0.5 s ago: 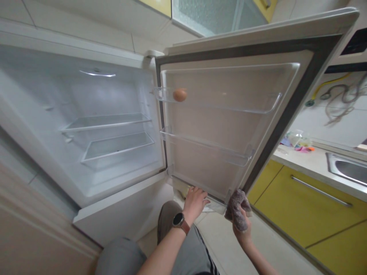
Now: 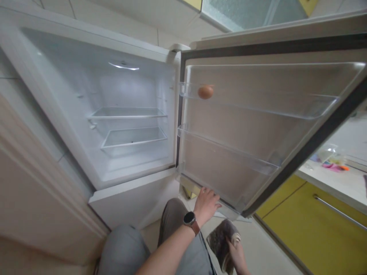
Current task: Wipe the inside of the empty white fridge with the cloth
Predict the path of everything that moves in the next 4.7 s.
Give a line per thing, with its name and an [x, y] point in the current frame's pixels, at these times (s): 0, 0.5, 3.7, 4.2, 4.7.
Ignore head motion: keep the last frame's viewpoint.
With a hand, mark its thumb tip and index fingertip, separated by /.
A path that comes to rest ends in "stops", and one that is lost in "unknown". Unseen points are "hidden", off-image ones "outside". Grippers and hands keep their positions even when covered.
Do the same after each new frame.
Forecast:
gray-brown cleaning cloth: [222, 241] [188, 217] hidden hidden hidden
left hand: [222, 207]/[217, 201] [167, 189]/[169, 179] [130, 181]/[131, 166] stops
right hand: [226, 235]/[224, 239] [188, 221]/[186, 225] unknown

